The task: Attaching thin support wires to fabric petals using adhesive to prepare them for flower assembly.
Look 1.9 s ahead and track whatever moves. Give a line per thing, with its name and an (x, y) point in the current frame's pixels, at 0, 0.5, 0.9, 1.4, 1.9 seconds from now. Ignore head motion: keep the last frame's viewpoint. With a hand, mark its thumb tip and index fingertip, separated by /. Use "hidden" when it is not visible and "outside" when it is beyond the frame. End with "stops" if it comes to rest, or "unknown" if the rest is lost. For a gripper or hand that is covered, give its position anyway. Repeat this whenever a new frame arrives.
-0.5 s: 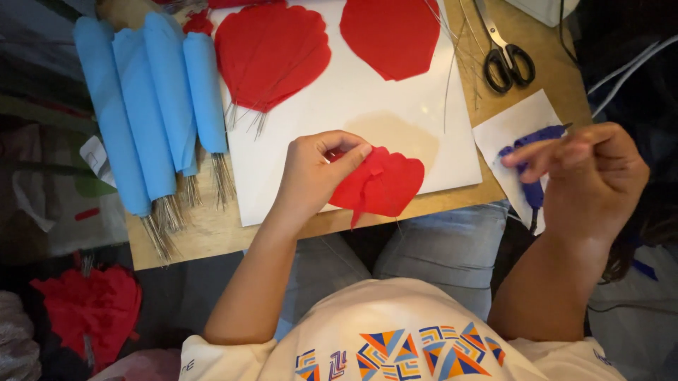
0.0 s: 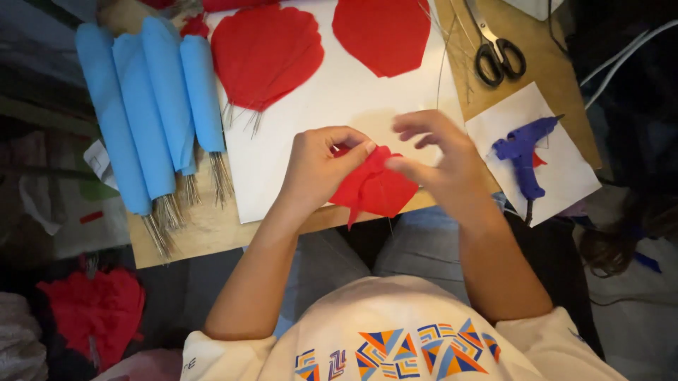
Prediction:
red fabric petal with support wire: (375, 185) (375, 185) (371, 182) (359, 160) (353, 134)
left hand: (370, 147)/(375, 147) (369, 147)/(375, 150) (369, 139)/(373, 142) (360, 105)/(363, 109) (337, 81)/(335, 69)
right hand: (386, 164)/(400, 129) (511, 109)/(498, 157) (391, 162)/(396, 159) (374, 143)/(375, 140) (394, 142)/(397, 139)

